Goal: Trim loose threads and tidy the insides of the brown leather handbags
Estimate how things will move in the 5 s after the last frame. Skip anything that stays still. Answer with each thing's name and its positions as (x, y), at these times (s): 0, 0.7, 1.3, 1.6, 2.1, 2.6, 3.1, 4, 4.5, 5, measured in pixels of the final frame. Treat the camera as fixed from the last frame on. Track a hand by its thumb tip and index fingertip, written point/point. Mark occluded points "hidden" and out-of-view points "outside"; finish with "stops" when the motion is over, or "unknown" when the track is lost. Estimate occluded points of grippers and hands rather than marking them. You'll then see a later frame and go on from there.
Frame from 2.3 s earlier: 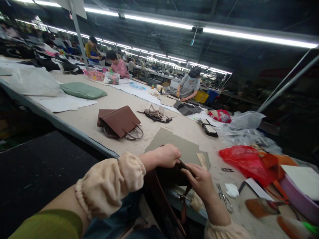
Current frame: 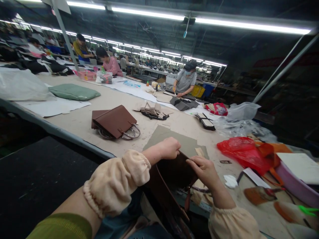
brown leather handbag with dark lining: (173, 188) (171, 184) (169, 180) (170, 180) (170, 178) (168, 180) (169, 181) (176, 191) (176, 190) (177, 187)
left hand: (178, 152)/(176, 152) (179, 153)/(175, 153) (174, 154)/(171, 152) (173, 150)/(172, 150) (175, 148)/(171, 148) (174, 149)/(171, 149) (174, 149)/(172, 146) (171, 163)/(176, 144) (173, 153)/(178, 151) (170, 152)/(175, 145)
right hand: (188, 160)/(186, 162) (184, 157)/(186, 167) (181, 152)/(181, 159) (181, 153)/(181, 158) (182, 153)/(182, 159) (179, 155)/(183, 163) (175, 153)/(178, 159) (183, 165)/(187, 173) (185, 163)/(191, 173) (186, 161)/(191, 171)

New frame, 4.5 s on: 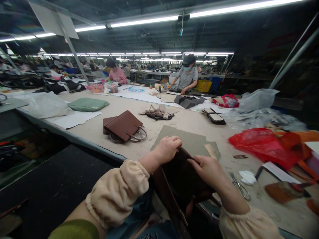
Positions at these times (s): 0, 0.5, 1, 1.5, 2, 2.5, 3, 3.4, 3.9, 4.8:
brown leather handbag with dark lining: (182, 186) (182, 182) (180, 179) (182, 180) (181, 181) (181, 182) (182, 181) (180, 182) (176, 183) (164, 183)
left hand: (176, 150)/(181, 147) (174, 149)/(178, 142) (176, 146)/(177, 146) (176, 146)/(177, 145) (177, 146)/(177, 147) (177, 146)/(177, 147) (175, 158)/(171, 137) (162, 154)/(163, 144) (169, 153)/(166, 139) (161, 143)/(160, 142)
right hand: (189, 159)/(196, 168) (190, 157)/(196, 167) (190, 157)/(192, 160) (184, 154)/(185, 156) (182, 150)/(187, 157) (178, 154)/(180, 153) (180, 147)/(181, 151) (179, 146)/(181, 152) (187, 150)/(190, 157) (175, 150)/(175, 142)

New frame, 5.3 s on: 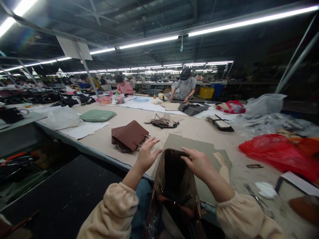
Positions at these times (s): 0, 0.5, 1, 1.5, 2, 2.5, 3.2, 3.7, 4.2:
brown leather handbag with dark lining: (174, 191) (179, 191) (180, 192) (180, 191) (179, 186) (178, 184) (173, 185) (174, 186) (176, 186)
left hand: (160, 149)/(159, 141) (179, 156)/(177, 152) (177, 153)/(177, 153) (177, 151)/(175, 152) (176, 151)/(177, 153) (176, 151)/(177, 152) (174, 154)/(175, 144) (173, 151)/(173, 153) (172, 150)/(173, 151)
right hand: (184, 156)/(182, 148) (185, 156)/(183, 147) (186, 155)/(183, 150) (186, 153)/(184, 152) (186, 152)/(184, 153) (185, 151)/(183, 152) (187, 151)/(185, 153) stops

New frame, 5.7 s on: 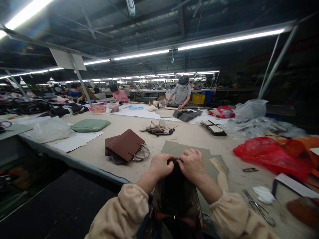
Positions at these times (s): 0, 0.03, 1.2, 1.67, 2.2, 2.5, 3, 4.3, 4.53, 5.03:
brown leather handbag with dark lining: (175, 201) (176, 201) (175, 202) (180, 201) (180, 202) (181, 201) (182, 201) (182, 191) (182, 189) (182, 187)
left hand: (172, 162)/(174, 159) (173, 162)/(175, 159) (174, 161)/(173, 163) (173, 160)/(172, 163) (172, 162)/(175, 160) (172, 161)/(174, 162) (173, 161)/(174, 161) (181, 163)/(180, 162) stops
right hand: (179, 159)/(180, 162) (179, 159)/(180, 162) (178, 159)/(181, 162) (180, 164)/(183, 159) (185, 163)/(180, 156) (185, 163)/(181, 161) (185, 161)/(181, 161) (187, 162)/(182, 160) stops

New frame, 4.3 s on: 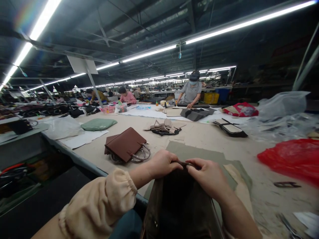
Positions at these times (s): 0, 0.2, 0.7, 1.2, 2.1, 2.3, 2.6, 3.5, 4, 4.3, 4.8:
brown leather handbag with dark lining: (180, 207) (180, 204) (181, 201) (181, 200) (178, 202) (176, 197) (172, 196) (181, 207) (184, 202) stops
beige cleaning strip: (242, 189) (242, 189) (242, 189) (242, 189) (242, 189) (242, 189) (242, 189) (232, 203) (192, 166) (188, 163) (194, 163)
right hand: (190, 167)/(184, 163) (190, 167)/(184, 166) (191, 168)/(186, 168) (190, 167)/(184, 166) (193, 172)/(185, 157) (189, 168)/(187, 151) (213, 164)/(206, 164) (230, 177)/(230, 180) (191, 161)/(189, 162) (190, 161)/(189, 166) (195, 159)/(193, 161)

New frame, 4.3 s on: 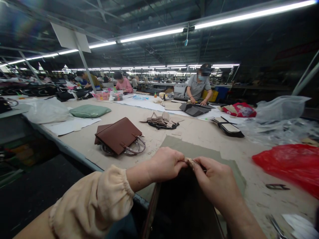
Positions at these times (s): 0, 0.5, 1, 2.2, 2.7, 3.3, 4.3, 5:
brown leather handbag with dark lining: (182, 206) (181, 206) (180, 205) (180, 205) (178, 205) (182, 206) (182, 206) (176, 201)
beige cleaning strip: (191, 165) (198, 165) (190, 164) (193, 164) (201, 169) (196, 166) (196, 165) (204, 175)
right hand: (192, 162)/(190, 167) (199, 159)/(195, 161) (194, 166)/(191, 165) (195, 166)/(195, 171) (206, 162)/(203, 166) (197, 167)/(199, 174) (197, 166)/(201, 175) (212, 164)/(206, 159)

